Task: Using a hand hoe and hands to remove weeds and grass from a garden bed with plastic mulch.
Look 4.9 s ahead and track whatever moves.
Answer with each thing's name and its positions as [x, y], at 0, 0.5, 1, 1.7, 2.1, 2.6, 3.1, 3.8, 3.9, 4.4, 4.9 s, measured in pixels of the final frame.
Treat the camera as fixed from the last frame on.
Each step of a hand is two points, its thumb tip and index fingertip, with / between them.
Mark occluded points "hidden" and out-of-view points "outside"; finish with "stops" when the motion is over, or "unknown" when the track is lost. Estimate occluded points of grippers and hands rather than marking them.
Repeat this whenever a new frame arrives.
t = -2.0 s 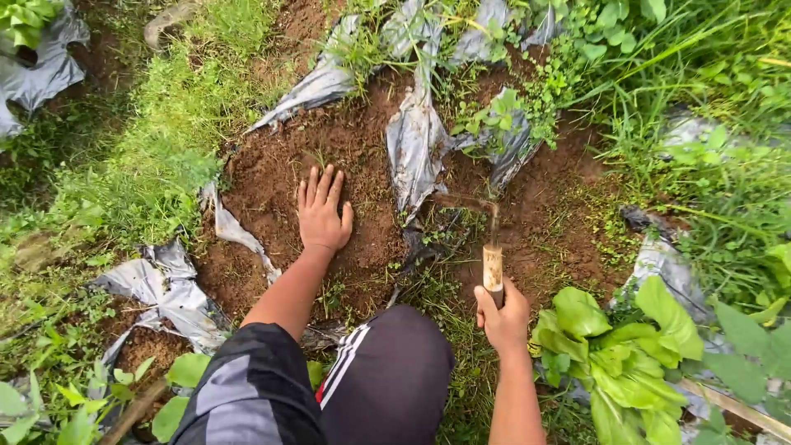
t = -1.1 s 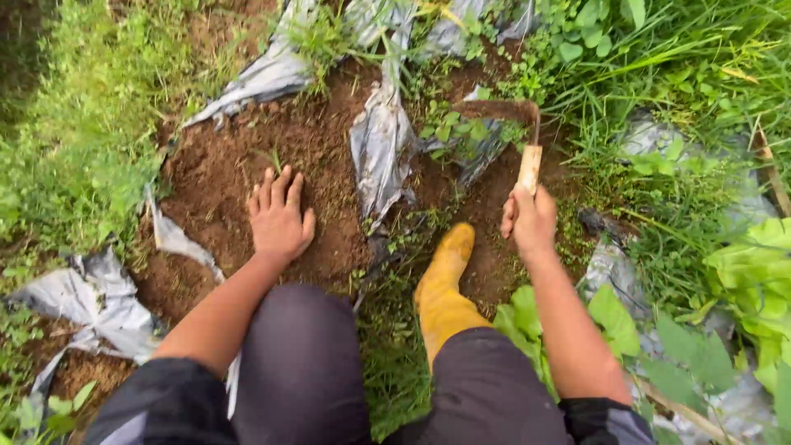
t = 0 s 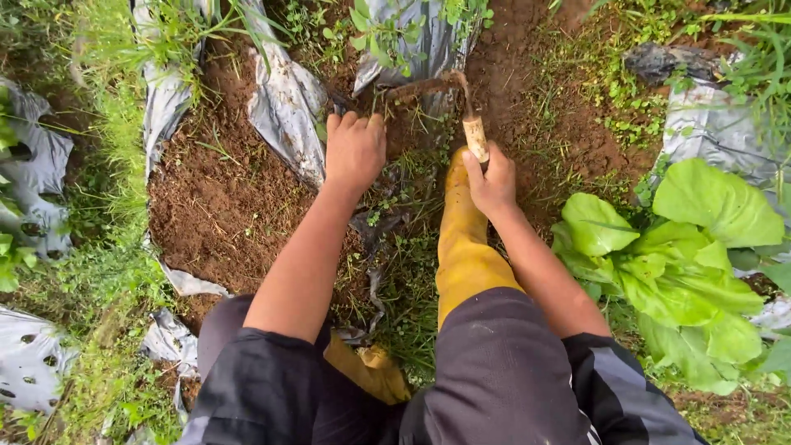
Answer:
hand hoe with wooden handle: [473, 127] [469, 133] [497, 135] [488, 89] [480, 78] [483, 99] [486, 102] [544, 121] [569, 111] [414, 58] [398, 97]
leafy weed sprig: [383, 31] [383, 31] [383, 31] [383, 31] [385, 13] [395, 37] [386, 35] [453, 159] [467, 192] stops
left hand: [383, 129]/[377, 131] [383, 130]/[377, 134] [390, 141]/[390, 150] [381, 53]/[379, 35] [389, 54]/[389, 69] [393, 63]/[386, 74] [388, 63]/[384, 75] [447, 179]/[433, 192] [450, 219]/[442, 204] [336, 55]/[338, 49] [299, 58]/[303, 50]
right hand: [464, 153]/[473, 161] [459, 153]/[474, 152] [488, 155]/[486, 169] [472, 119]/[469, 126] [459, 119]/[461, 120] [466, 130]/[462, 143] [465, 132]/[460, 152] [512, 150]/[506, 165] [532, 140]/[526, 153] [403, 116]/[411, 112] [386, 148]/[389, 146]

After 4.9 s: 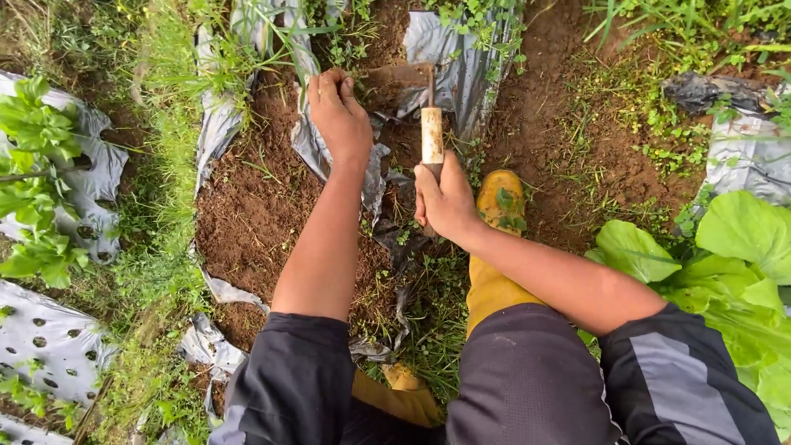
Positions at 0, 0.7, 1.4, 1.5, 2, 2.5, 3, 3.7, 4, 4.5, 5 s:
hand hoe with wooden handle: [431, 120] [393, 73] [405, 119] [391, 105] [434, 68] [409, 46] outside outside outside [376, 40] [367, 39]
yellowish grass tuft: hidden hidden hidden hidden hidden hidden outside outside outside outside [378, 80]
left hand: [338, 84]/[342, 77] [297, 167]/[294, 168] [294, 166]/[293, 168] [294, 170]/[293, 169] [298, 170]/[294, 167] [295, 170]/[292, 168] [292, 169]/[290, 169] stops
right hand: [417, 169]/[421, 167] [388, 110]/[385, 142] [403, 156]/[400, 171] [395, 148]/[391, 161] [423, 116]/[420, 121] [401, 99]/[399, 94] [353, 34]/[355, 52] [346, 50]/[352, 65] [348, 36]/[349, 41] [368, 90]/[374, 93] [362, 87]/[360, 97]

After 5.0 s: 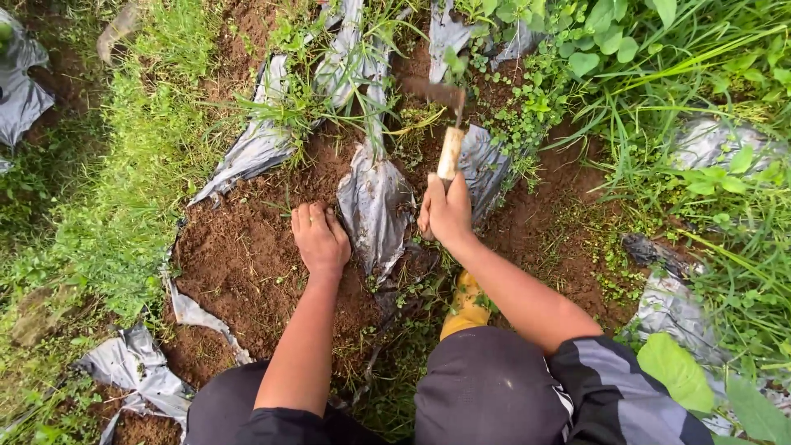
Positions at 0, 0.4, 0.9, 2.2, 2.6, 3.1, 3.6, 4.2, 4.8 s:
hand hoe with wooden handle: [454, 140] [458, 131] [448, 151] [562, 201] [546, 202] [540, 198] [545, 209] [570, 171] [540, 192]
right hand: [435, 174]/[429, 179] [439, 164]/[432, 176] [430, 182]/[425, 195] [545, 218]/[522, 232] [533, 220]/[514, 228] [527, 215]/[507, 225] [532, 225]/[514, 236] [553, 183]/[530, 194] [526, 204]/[504, 215]

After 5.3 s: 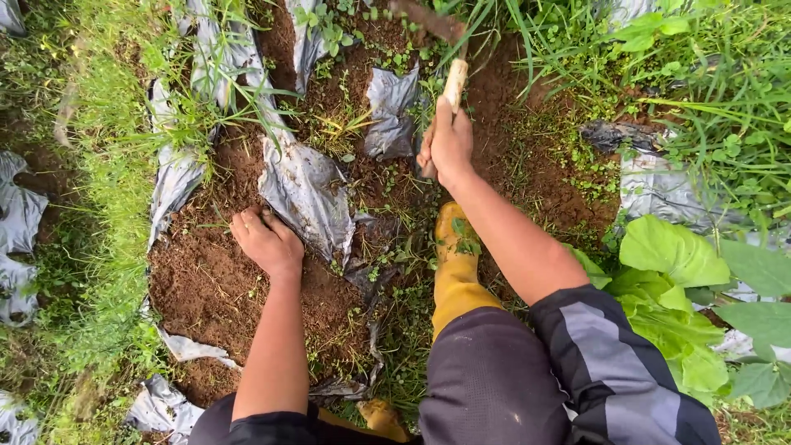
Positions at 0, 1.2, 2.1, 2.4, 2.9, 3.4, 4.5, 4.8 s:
hand hoe with wooden handle: [457, 72] [437, 17] [434, 52] [432, 10] [408, 41] [400, 14] outside outside
right hand: [444, 99]/[433, 117] [434, 48]/[433, 86] [437, 84]/[431, 106] [420, 54]/[418, 78] [390, 80]/[386, 92] [380, 56]/[375, 67] [362, 31]/[360, 52] [379, 26]/[379, 56]

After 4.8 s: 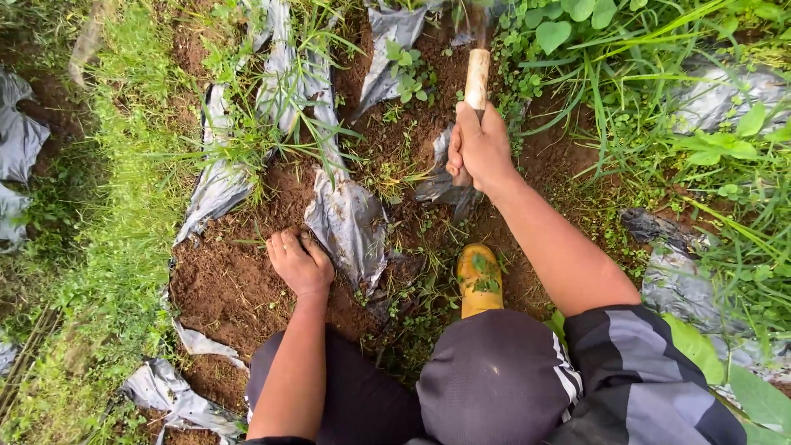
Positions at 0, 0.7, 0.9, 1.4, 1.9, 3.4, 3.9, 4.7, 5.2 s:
hand hoe with wooden handle: [478, 63] [519, 105] [521, 66] [515, 98] [518, 77] [545, 110] [554, 112] [530, 122] [523, 139]
right hand: [461, 99]/[455, 128] [494, 144]/[487, 176] [495, 97]/[484, 129] [480, 129]/[475, 142] [485, 112]/[483, 128] [517, 133]/[503, 155] [526, 137]/[516, 150] [507, 147]/[498, 163] [504, 164]/[495, 180]

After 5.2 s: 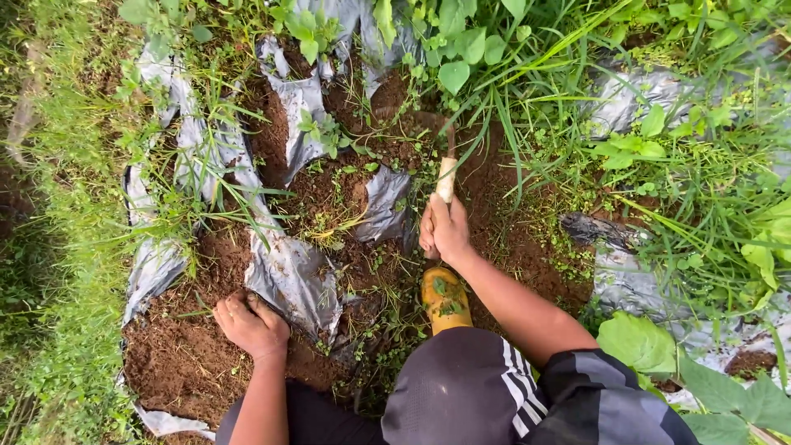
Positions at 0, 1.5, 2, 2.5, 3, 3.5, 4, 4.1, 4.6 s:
hand hoe with wooden handle: [447, 168] [455, 200] [457, 202] [474, 200] [470, 212] [491, 190] [440, 179] [400, 155] [371, 142]
small round-leaved weed: hidden [412, 153] [409, 175] [442, 277] stops
left hand: [248, 297]/[244, 299] [249, 296]/[246, 297] [251, 300]/[249, 299] [252, 302]/[242, 291] [346, 215]/[347, 192] [449, 316]/[434, 281] [299, 219]/[292, 207] [294, 222]/[292, 218] [247, 298]/[247, 299]
right hand: [434, 194]/[428, 212] [446, 224]/[445, 254] [450, 228]/[454, 258] [457, 224]/[450, 235] [453, 237]/[450, 248] [471, 214]/[464, 226] [428, 220]/[432, 219] [414, 192]/[411, 185] [317, 247]/[293, 213]

